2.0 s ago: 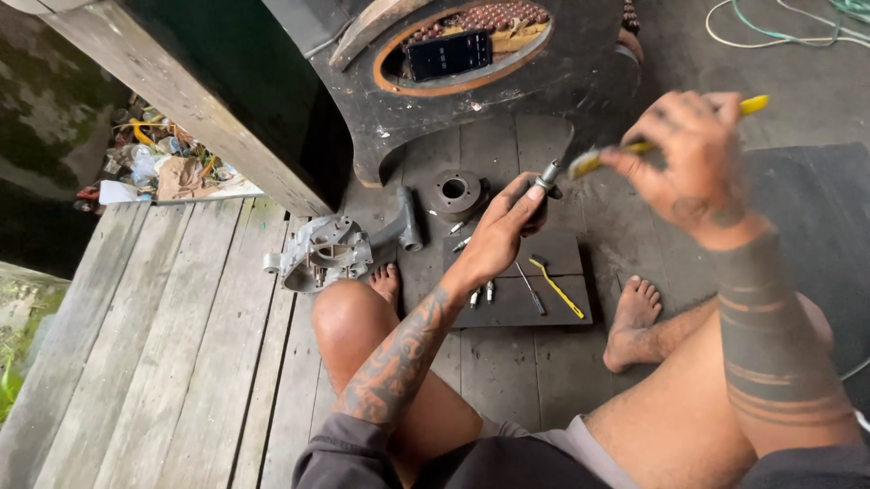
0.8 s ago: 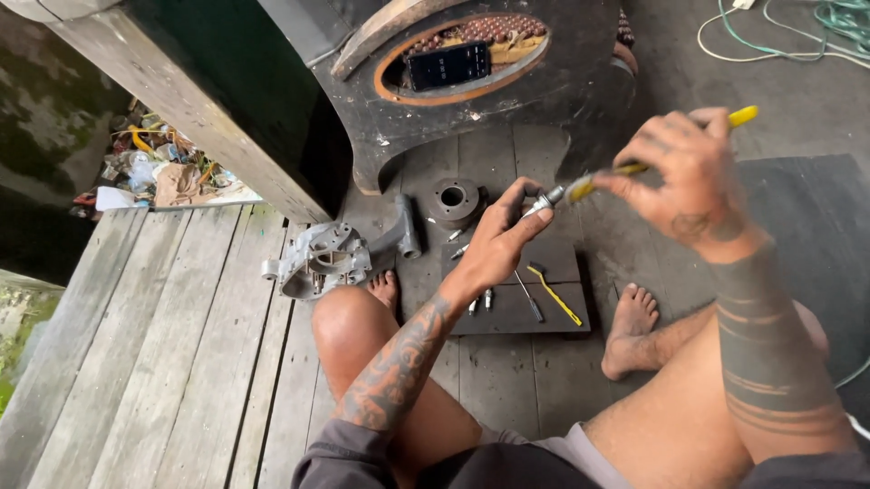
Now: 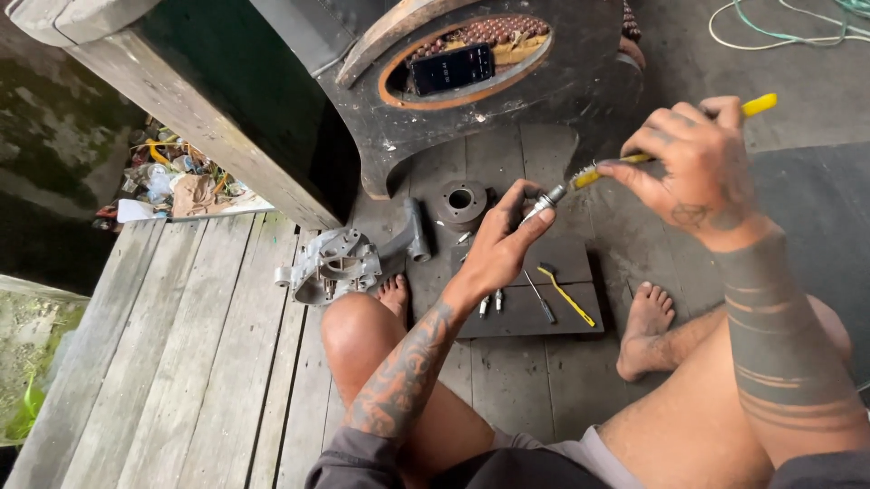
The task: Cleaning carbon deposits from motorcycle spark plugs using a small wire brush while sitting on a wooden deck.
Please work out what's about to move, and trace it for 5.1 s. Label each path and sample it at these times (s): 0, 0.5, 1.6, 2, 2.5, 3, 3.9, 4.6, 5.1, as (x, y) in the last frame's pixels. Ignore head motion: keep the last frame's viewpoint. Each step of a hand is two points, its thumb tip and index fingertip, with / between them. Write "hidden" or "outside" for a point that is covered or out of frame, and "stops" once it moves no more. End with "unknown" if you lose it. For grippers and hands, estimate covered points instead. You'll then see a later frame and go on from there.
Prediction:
spark plug: (545, 202) (542, 202) (535, 200) (522, 192) (516, 187) (522, 191) (533, 193) (538, 207) (533, 198)
yellow wire brush: (663, 147) (656, 150) (628, 167) (607, 166) (610, 170) (646, 151) (661, 151) (632, 182) (662, 158)
left hand: (547, 214)/(548, 209) (545, 214)/(547, 208) (546, 211)/(532, 190) (533, 201)/(519, 187) (527, 197)/(513, 187) (528, 203)/(519, 191) (530, 207)/(536, 197) (540, 219)/(535, 196) (536, 215)/(528, 197)
right hand: (594, 168)/(629, 158) (588, 175)/(622, 166) (561, 183)/(594, 178) (554, 174)/(578, 173) (559, 180)/(581, 181) (588, 156)/(619, 158) (609, 153)/(635, 151) (592, 190)/(612, 180) (611, 166)/(633, 161)

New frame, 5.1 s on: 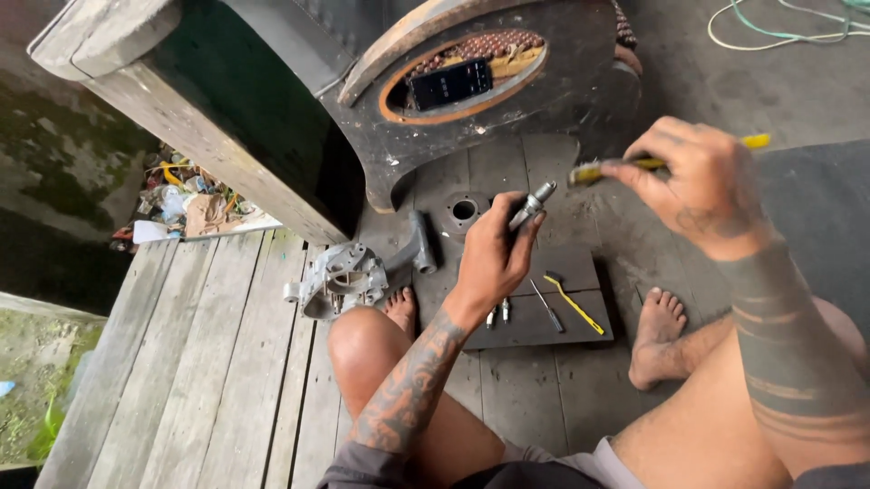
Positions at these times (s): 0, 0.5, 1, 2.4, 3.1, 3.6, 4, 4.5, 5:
spark plug: (533, 204) (536, 210) (542, 225) (550, 237) (552, 236) (562, 230) (554, 218) (567, 222) (557, 227)
yellow wire brush: (661, 160) (659, 160) (638, 176) (642, 169) (668, 153) (678, 149) (676, 159) (676, 150) (633, 191)
left hand: (536, 221)/(527, 204) (539, 227)/(534, 204) (545, 241)/(541, 212) (552, 250)/(550, 226) (544, 250)/(553, 239) (551, 239)/(555, 250) (542, 230)/(552, 241) (559, 240)/(566, 234) (564, 248)/(557, 221)
right hand: (610, 170)/(632, 164) (604, 167)/(625, 164) (600, 199)/(614, 196) (590, 195)/(613, 197) (607, 175)/(631, 178) (611, 168)/(641, 168) (608, 179)/(636, 181) (614, 159)/(643, 159) (586, 214)/(606, 204)

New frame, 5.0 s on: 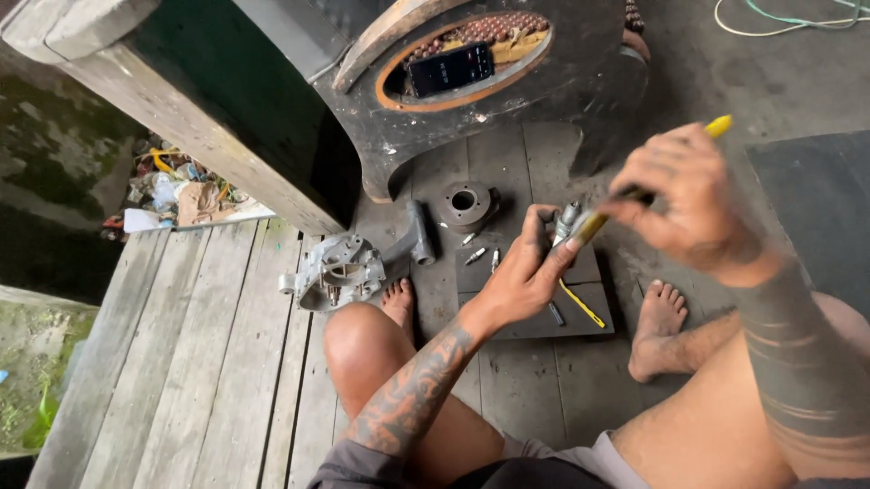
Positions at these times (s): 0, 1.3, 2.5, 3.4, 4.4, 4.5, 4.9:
spark plug: (565, 223) (539, 217) (540, 314) (544, 310) (535, 308) stops
yellow wire brush: (646, 187) (639, 164) (577, 298) (573, 331) (556, 325) (564, 333) (562, 332)
left hand: (572, 245)/(564, 217) (541, 236)/(531, 208) (543, 323)/(537, 310) (548, 316)/(546, 306) (541, 313)/(538, 305) stops
right hand: (596, 210)/(617, 200) (633, 171)/(637, 172) (575, 306)/(574, 295) (574, 341)/(566, 315) (557, 345)/(554, 322) (571, 356)/(560, 323) (568, 352)/(559, 321)

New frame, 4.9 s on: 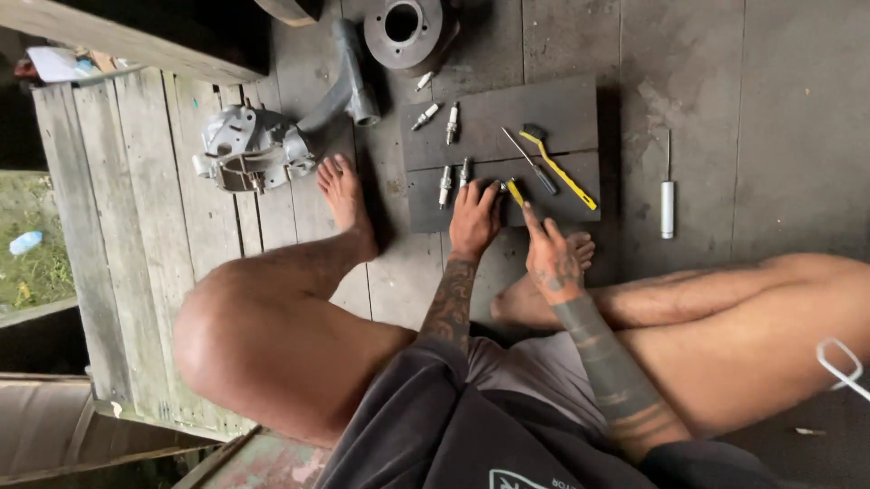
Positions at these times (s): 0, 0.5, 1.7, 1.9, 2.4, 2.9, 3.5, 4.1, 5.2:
spark plug: (498, 187) (501, 191) (512, 196) (515, 194) (511, 196) stops
yellow wire brush: (531, 217) (524, 206) (536, 225) (538, 237) (545, 225) (534, 219) (540, 251) (537, 238) (542, 231)
left hand: (503, 196)/(501, 183) (500, 198)/(502, 184) (507, 215)/(506, 190) (509, 212)/(509, 190) (505, 209)/(509, 190) stops
right hand: (537, 241)/(529, 203) (522, 222)/(517, 193) (536, 242)/(528, 208) (538, 255)/(530, 222) (547, 245)/(538, 213) (537, 232)/(526, 203) (540, 266)/(532, 238) (538, 257)/(530, 225) (544, 251)/(537, 217)

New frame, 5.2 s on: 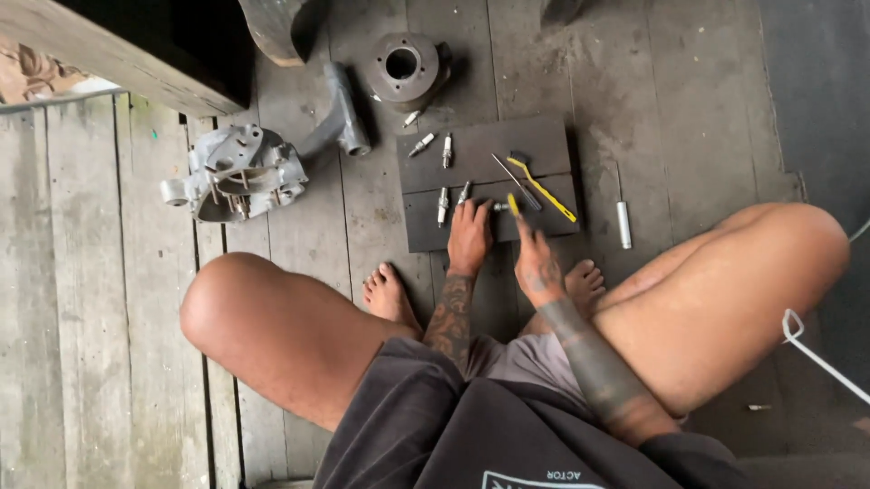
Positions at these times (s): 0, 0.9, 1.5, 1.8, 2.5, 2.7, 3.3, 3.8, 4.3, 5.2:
yellow wire brush: (525, 232) (521, 234) (519, 242) (519, 225) (518, 215) (521, 250) (516, 233) (528, 231) (516, 215) (528, 242)
right hand: (527, 250)/(520, 220) (520, 256)/(515, 223) (520, 264)/(517, 229) (521, 243)/(514, 211) (518, 233)/(516, 203) (522, 269)/(516, 240) (517, 256)/(512, 221) (525, 246)/(521, 217) (518, 229)/(509, 201) (529, 255)/(519, 228)

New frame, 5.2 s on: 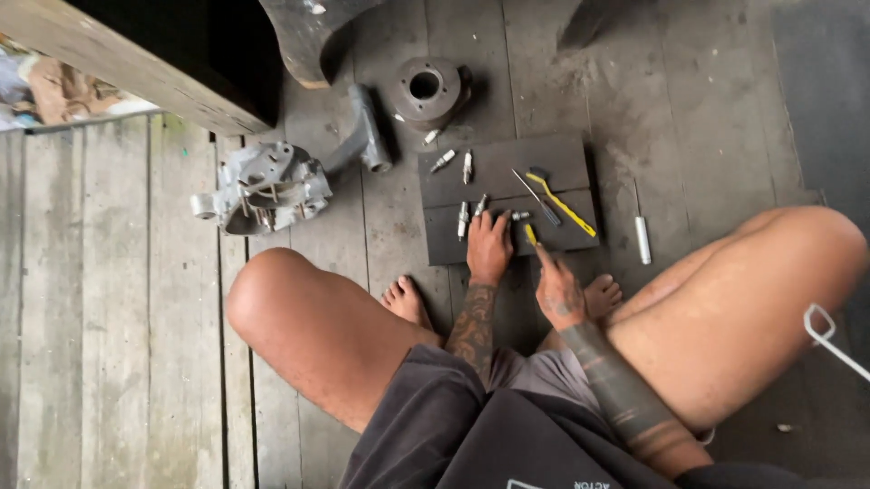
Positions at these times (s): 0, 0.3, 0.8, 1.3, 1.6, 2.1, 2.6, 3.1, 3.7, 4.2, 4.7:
yellow wire brush: (545, 258) (546, 244) (546, 252) (545, 235) (555, 246) (546, 236) (554, 241) (551, 249) stops
right hand: (546, 270)/(536, 244) (547, 259)/(539, 231) (547, 266)/(539, 241) (545, 251)/(538, 228) (555, 262)/(549, 239) (546, 248)/(538, 226) (556, 255)/(547, 233) (552, 259)/(545, 236) (553, 258)/(545, 235) (552, 270)/(545, 244) (554, 273)/(547, 243)

